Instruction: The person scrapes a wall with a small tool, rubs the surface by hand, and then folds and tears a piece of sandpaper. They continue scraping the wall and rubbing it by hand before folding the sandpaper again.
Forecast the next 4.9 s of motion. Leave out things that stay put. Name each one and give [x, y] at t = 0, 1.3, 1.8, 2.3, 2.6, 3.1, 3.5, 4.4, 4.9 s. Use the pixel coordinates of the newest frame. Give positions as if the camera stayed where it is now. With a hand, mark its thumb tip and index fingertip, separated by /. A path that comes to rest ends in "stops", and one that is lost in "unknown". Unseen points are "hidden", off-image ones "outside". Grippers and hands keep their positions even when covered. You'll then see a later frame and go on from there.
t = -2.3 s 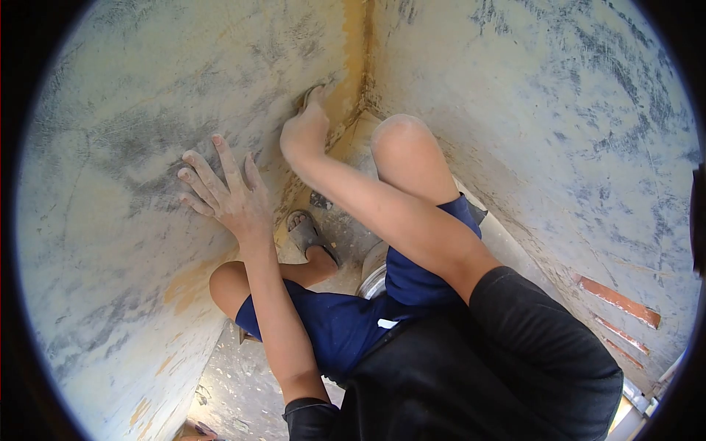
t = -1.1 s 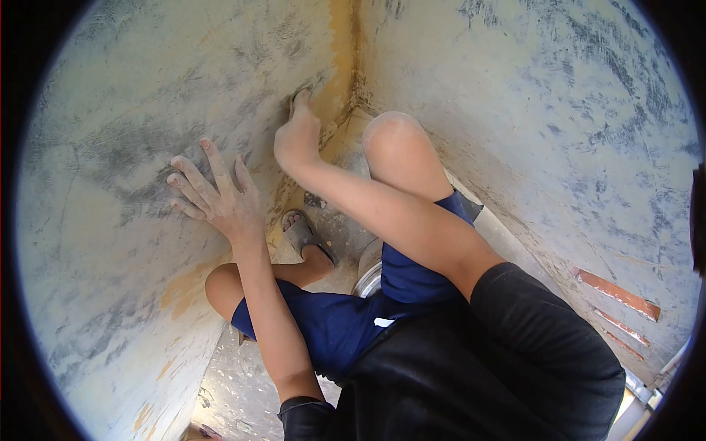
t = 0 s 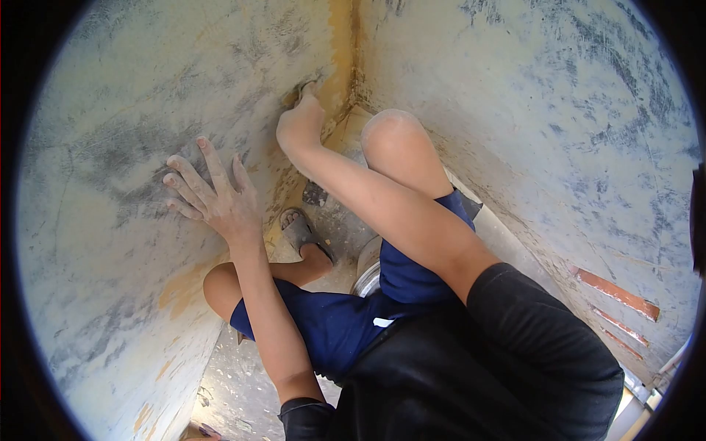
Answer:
folded dark sandpaper piece: [302, 93] [291, 103] [289, 105] [294, 99] [291, 102] [296, 97] stops

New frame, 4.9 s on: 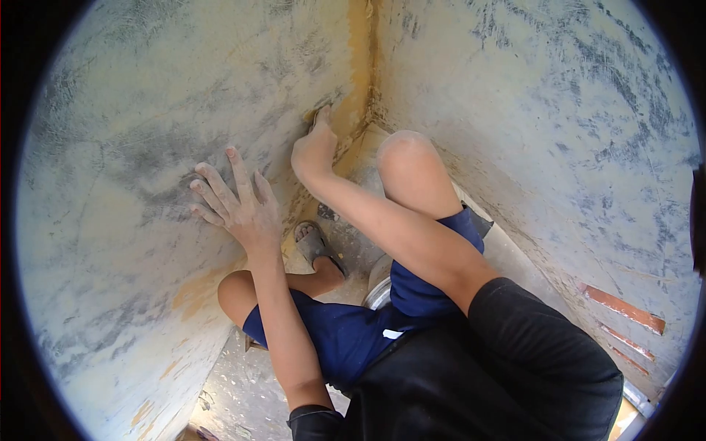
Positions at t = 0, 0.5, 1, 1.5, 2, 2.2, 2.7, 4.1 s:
folded dark sandpaper piece: [317, 117] [313, 118] [315, 116] [314, 122] [316, 115] [322, 111] [322, 108] [302, 134]
right hand: [314, 135]/[324, 111] [316, 133]/[329, 109] [320, 131]/[329, 108] [312, 134]/[322, 113] [316, 128]/[325, 111] [318, 122]/[326, 104] [317, 119]/[325, 98] [301, 154]/[307, 125]

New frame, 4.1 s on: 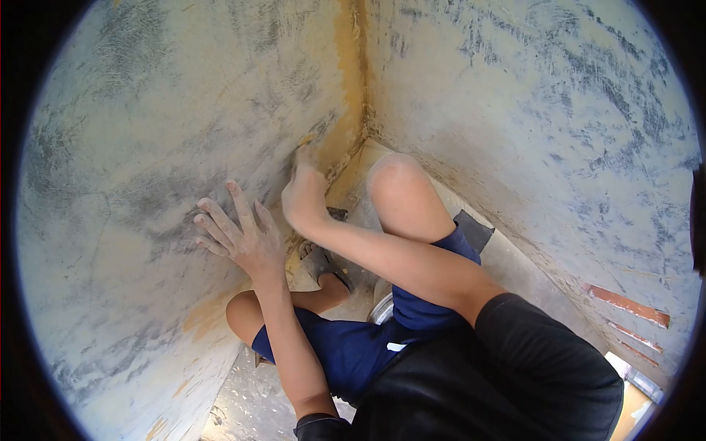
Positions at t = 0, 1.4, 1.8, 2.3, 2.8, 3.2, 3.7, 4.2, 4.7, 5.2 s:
folded dark sandpaper piece: [299, 160] [309, 147] [298, 158] [298, 157] [297, 160] [307, 148] [311, 144] [310, 143] [299, 156] [295, 158]
right hand: [299, 180]/[303, 151] [310, 157]/[316, 137] [305, 169]/[312, 144] [304, 168]/[309, 145] [303, 170]/[307, 148] [303, 167]/[310, 142] [303, 160]/[308, 138] [300, 164]/[306, 138] [299, 174]/[308, 145] [296, 179]/[303, 148]

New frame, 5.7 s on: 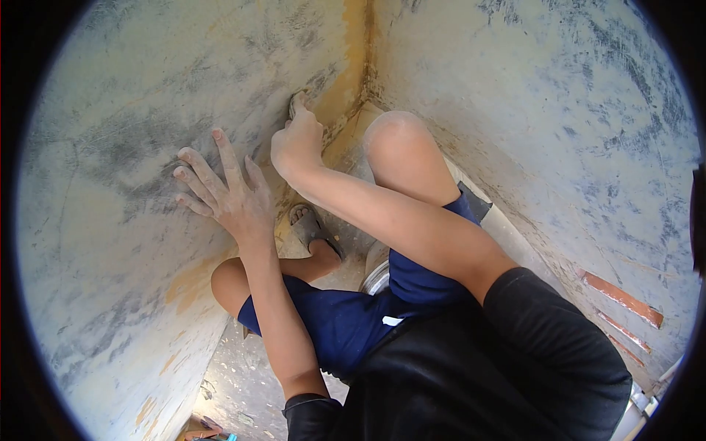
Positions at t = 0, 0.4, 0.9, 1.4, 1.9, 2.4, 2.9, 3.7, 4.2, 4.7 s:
folded dark sandpaper piece: [293, 107] [306, 95] [293, 107] [298, 104] [301, 104] [310, 95] [305, 100] [304, 101] [310, 95] [305, 104]
right hand: [294, 129]/[301, 99] [297, 112]/[309, 90] [297, 120]/[307, 93] [294, 123]/[309, 96] [295, 125]/[309, 95] [301, 116]/[313, 89] [301, 120]/[311, 93] [299, 121]/[308, 94] [308, 112]/[313, 90] [307, 118]/[313, 90]

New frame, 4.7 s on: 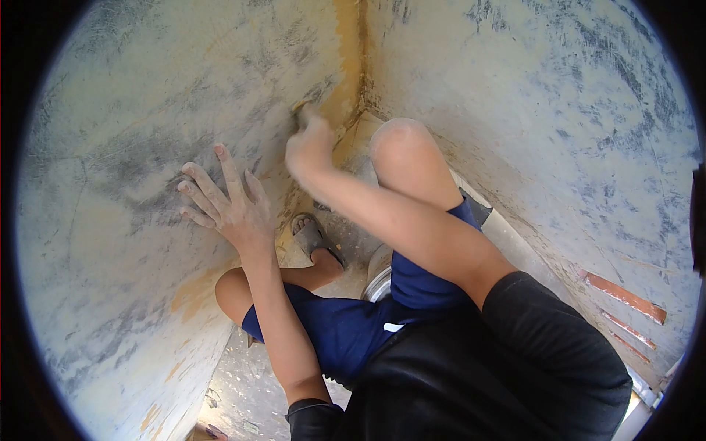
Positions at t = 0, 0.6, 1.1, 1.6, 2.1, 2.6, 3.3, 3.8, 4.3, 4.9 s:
folded dark sandpaper piece: [302, 117] [317, 115] [317, 156] [318, 158] [329, 133] [315, 121] [307, 117] [310, 113] [308, 112] [301, 120]
right hand: [305, 131]/[310, 103] [316, 122]/[315, 106] [320, 152]/[307, 141] [312, 154]/[311, 149] [319, 126]/[318, 122] [309, 118]/[312, 112] [303, 122]/[305, 112] [306, 118]/[308, 104] [305, 120]/[306, 108] [298, 126]/[303, 108]

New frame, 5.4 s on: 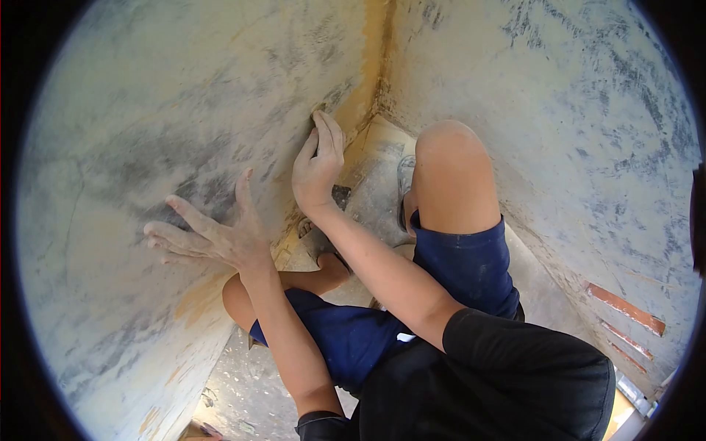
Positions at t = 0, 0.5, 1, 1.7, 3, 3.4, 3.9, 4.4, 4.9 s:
folded dark sandpaper piece: [313, 122] [320, 121] [326, 119] [324, 116] hidden hidden [327, 118] [313, 127] [324, 115]
left hand: [249, 173]/[169, 192] [249, 173]/[167, 194] [253, 173]/[170, 189] [255, 166]/[171, 180] [280, 151]/[222, 136] stops
right hand: [316, 132]/[317, 114] [326, 124]/[328, 108] [328, 126]/[333, 108] [330, 123]/[333, 104] [317, 131]/[319, 112] [314, 137]/[314, 117] [328, 120]/[334, 104] [317, 130]/[321, 110] [328, 122]/[333, 104]

